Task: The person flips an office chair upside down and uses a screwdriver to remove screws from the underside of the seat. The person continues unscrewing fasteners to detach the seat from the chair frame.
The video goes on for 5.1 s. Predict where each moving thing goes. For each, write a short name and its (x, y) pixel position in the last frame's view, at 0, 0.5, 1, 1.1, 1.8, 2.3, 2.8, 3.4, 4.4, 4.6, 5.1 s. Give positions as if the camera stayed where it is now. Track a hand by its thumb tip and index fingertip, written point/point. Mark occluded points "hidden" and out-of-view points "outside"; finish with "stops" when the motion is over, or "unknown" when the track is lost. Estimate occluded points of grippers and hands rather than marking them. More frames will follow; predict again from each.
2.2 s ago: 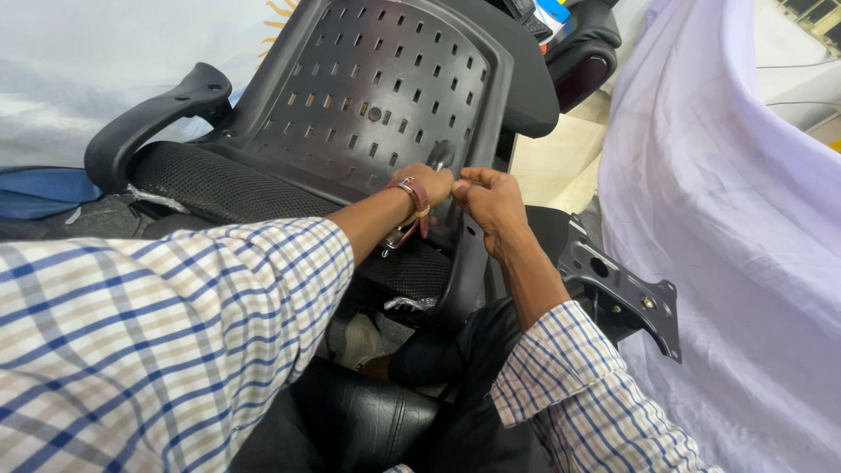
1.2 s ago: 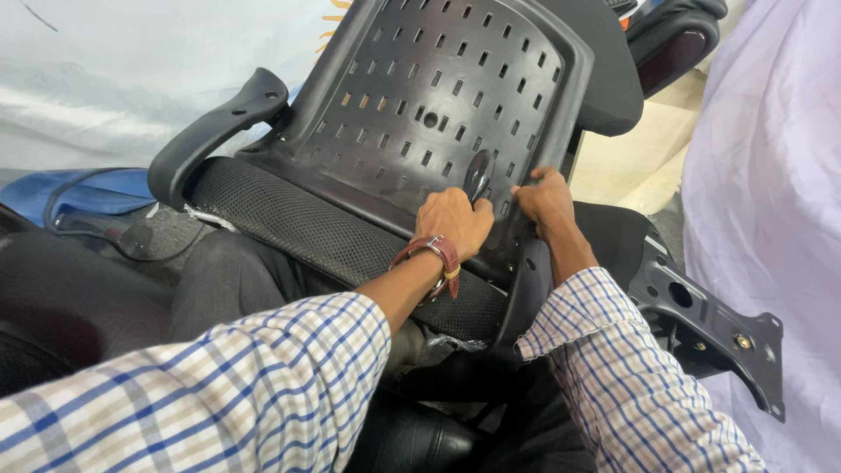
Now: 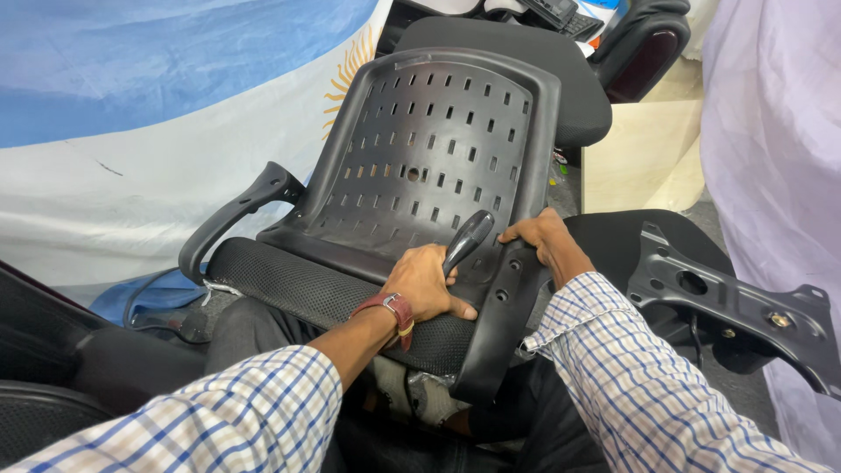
black perforated plastic backrest: (420, 164) (431, 135) (460, 127) (450, 133) (465, 115) (466, 93) (438, 95) (331, 134) (174, 212) (176, 221) (122, 246)
black-handled screwdriver: (456, 252) (464, 260) (460, 255) (462, 259) (452, 229) (417, 226) (342, 228) (266, 263) (224, 302) (235, 311) (243, 313)
left hand: (470, 319)/(447, 285) (478, 322)/(452, 279) (458, 290)/(448, 272) (459, 288)/(449, 273) (476, 232)/(459, 242) (457, 224)/(429, 239) (387, 208)/(364, 231) (308, 233)/(287, 253) (243, 285)/(242, 303) (256, 295)/(242, 322) (259, 287)/(271, 303)
right hand: (502, 236)/(522, 224) (514, 221)/(530, 188) (512, 204)/(531, 171) (507, 205)/(524, 175) (524, 178)/(549, 152) (537, 159)/(568, 123) (515, 153)/(547, 124) (434, 168)/(457, 134) (256, 222)/(277, 196) (251, 237)/(270, 211) (246, 279)/(261, 259)

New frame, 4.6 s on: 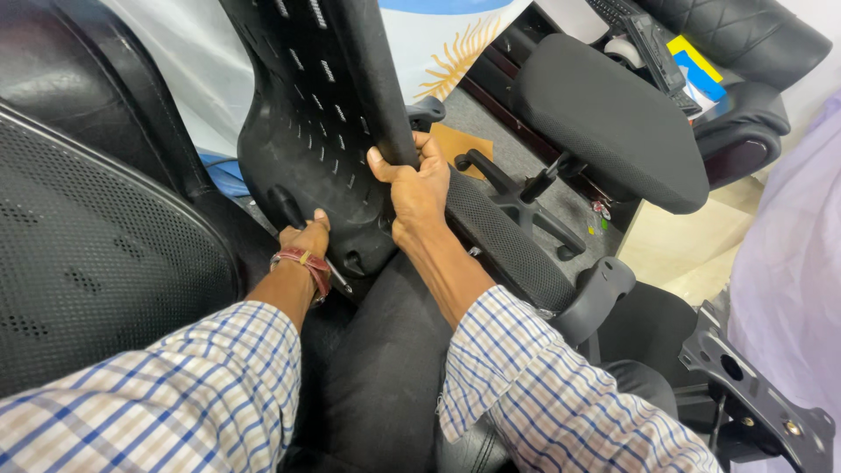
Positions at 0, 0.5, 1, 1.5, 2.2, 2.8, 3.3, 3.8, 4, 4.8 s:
black perforated plastic backrest: (328, 112) (274, 114) (264, 149) (240, 152) (247, 152) (275, 201) stops
black mesh chair seat with armrests: (506, 250) (506, 250) (506, 250) (506, 250) (506, 250) (452, 260) (465, 241) (480, 238) (473, 234) (462, 232)
black-handled screwdriver: (297, 221) (306, 224) (292, 196) (254, 185) (268, 178) (374, 165) (401, 156) (418, 161) (416, 161) (389, 156)
left hand: (324, 214)/(296, 233) (329, 207)/(332, 227) (318, 173)/(311, 182) (273, 161)/(268, 169) (297, 158)/(282, 166) (412, 166)/(385, 169) (443, 156)/(413, 160) (456, 158)/(427, 163) (454, 158)/(424, 168) (432, 154)/(396, 166)
right hand: (367, 155)/(392, 140) (336, 193)/(356, 181) (335, 218)/(343, 201) (342, 233)/(343, 200) (358, 222)/(352, 177) (439, 214)/(445, 172) (483, 247)/(510, 198) (519, 267)/(547, 230) (523, 262)/(593, 232) (518, 298)/(571, 281)

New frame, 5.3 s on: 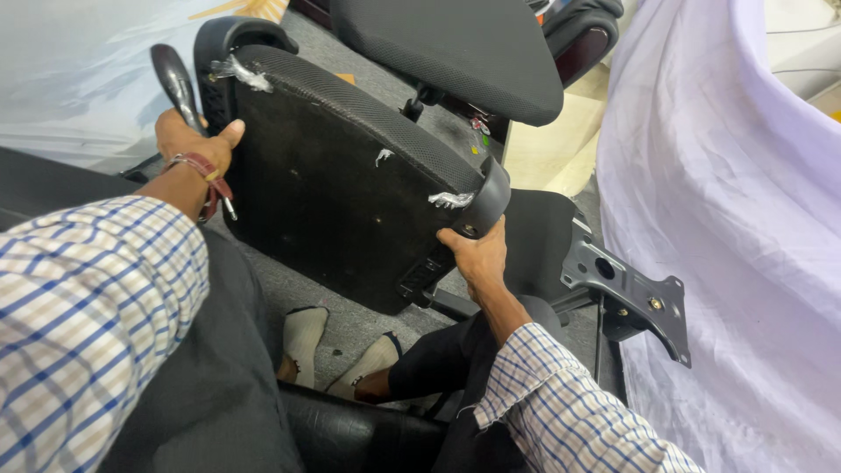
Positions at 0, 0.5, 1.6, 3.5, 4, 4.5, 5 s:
black mesh chair seat with armrests: (342, 184) (339, 177) (339, 187) (361, 132) (390, 114) (414, 95) (452, 96)
black-handled screwdriver: (192, 118) (166, 111) (139, 121) hidden outside (242, 3) (265, 36)
left hand: (237, 129)/(196, 127) (213, 119)/(177, 113) (200, 131)/(175, 130) unknown
right hand: (442, 235)/(483, 211) (440, 235)/(477, 210) (415, 297)/(437, 277) (584, 84)/(573, 90) (584, 65)/(584, 76) (575, 105)/(606, 103) (565, 182)/(615, 209)

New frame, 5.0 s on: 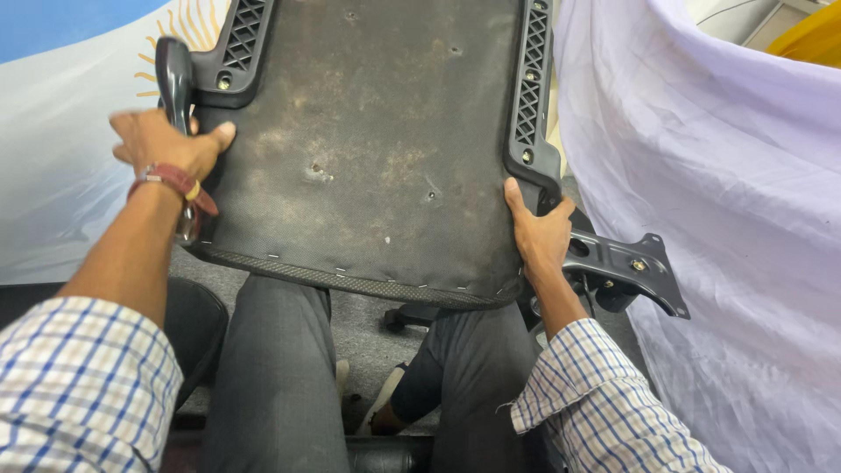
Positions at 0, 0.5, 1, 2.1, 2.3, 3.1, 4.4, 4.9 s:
black mesh chair seat with armrests: (374, 131) (370, 127) (355, 113) (370, 71) (370, 83) (378, 107) (404, 111) (387, 100)
black-handled screwdriver: (179, 118) (147, 160) (109, 140) (114, 78) (103, 87) (335, 144) hidden (306, 163)
backless black wheeled office chair: (334, 150) (334, 150) (334, 150) (334, 150) (334, 150) (335, 158) (356, 158) (353, 156)
left hand: (232, 130)/(188, 137) (211, 160)/(178, 180) (196, 132)/(140, 146) (114, 36)/(150, 59) (105, 52)/(143, 88) (306, 100)/(296, 135) (336, 116)/(338, 146) (339, 139)/(343, 165)
right hand: (506, 185)/(565, 196) (509, 215)/(527, 228) (521, 191)/(542, 177) (559, 68)/(545, 59) (563, 75)/(525, 59) (455, 94)/(434, 81) (458, 95)/(443, 83) (493, 86)/(466, 86)

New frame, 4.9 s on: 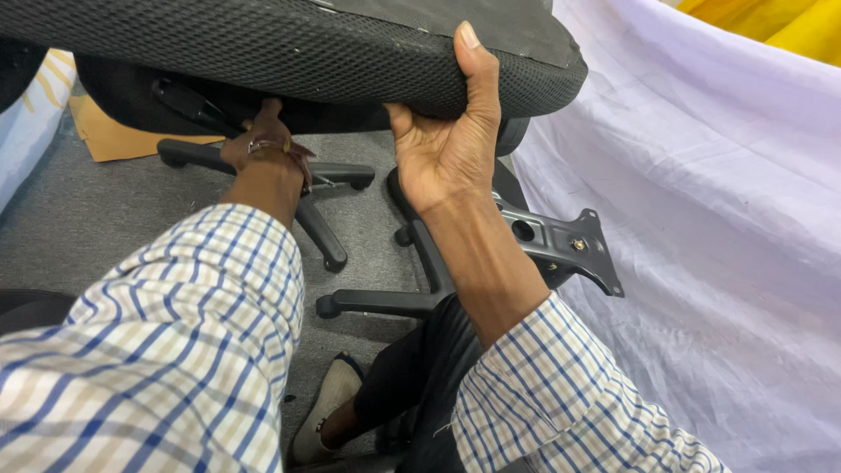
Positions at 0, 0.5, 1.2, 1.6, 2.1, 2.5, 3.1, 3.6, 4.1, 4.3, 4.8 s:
black mesh chair seat with armrests: (328, 46) (289, 1) outside (276, 3) (315, 11) outside outside (233, 35) (243, 42) (247, 37) (269, 25)
black-handled screwdriver: (223, 124) (226, 162) (178, 186) (121, 140) (185, 117) (208, 54) hidden hidden hidden hidden (206, 277)
backless black wheeled office chair: (282, 118) (280, 136) (261, 164) (154, 470) stops
left hand: (266, 96)/(272, 129) (274, 132)/(284, 166) (151, 230)/(206, 196) outside/(120, 93) outside outside outside outside/(27, 113) (3, 143)/(48, 130) (21, 138)/(58, 140) (62, 139)/(111, 182)
right hand: (467, 42)/(431, 40) (520, 29)/(467, 27) (560, 39)/(484, 42) (602, 25)/(506, 45) (529, 51)/(493, 43) (560, 13)/(519, 2) (464, 54)/(442, 46) (407, 143)/(391, 139) (401, 161)/(382, 167) (401, 161)/(376, 171) (388, 163)/(365, 178)

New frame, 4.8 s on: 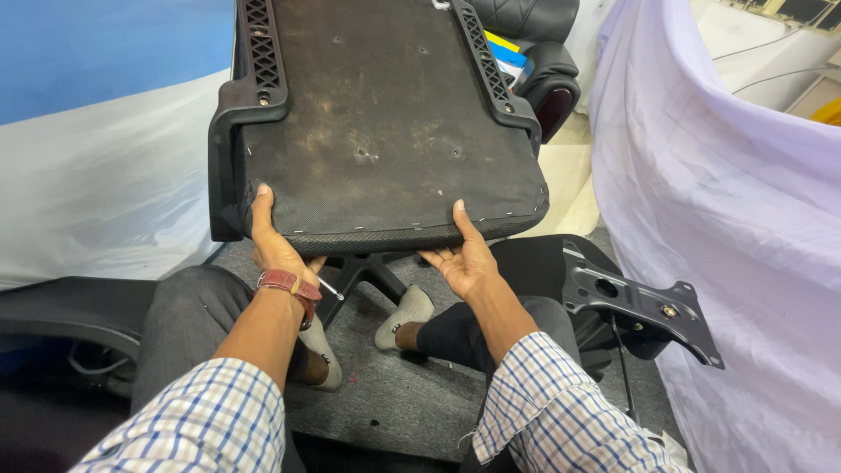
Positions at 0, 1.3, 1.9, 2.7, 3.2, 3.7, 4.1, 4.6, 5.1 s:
black mesh chair seat with armrests: (381, 118) (397, 130) (392, 138) (385, 137) (381, 130) (377, 129) (358, 131) (356, 125) (348, 120)
black-handled screwdriver: (326, 286) (295, 244) (224, 246) (183, 236) (189, 200) (189, 152) (211, 142) (195, 140) (193, 157)
left hand: (266, 188)/(277, 221) (329, 211)/(320, 224) (258, 206)/(269, 202) (234, 180)/(207, 232) (240, 168)/(207, 204) (244, 174)/(198, 163) (251, 175)/(217, 155) (248, 175)/(202, 156) (246, 189)/(185, 172)
right hand: (459, 206)/(442, 222) (475, 215)/(496, 226) (506, 221)/(498, 232) (467, 242)/(457, 249) (443, 229)/(431, 241) (440, 227)/(428, 241) (427, 225)/(414, 238) (418, 223)/(408, 235) (425, 224)/(416, 233)

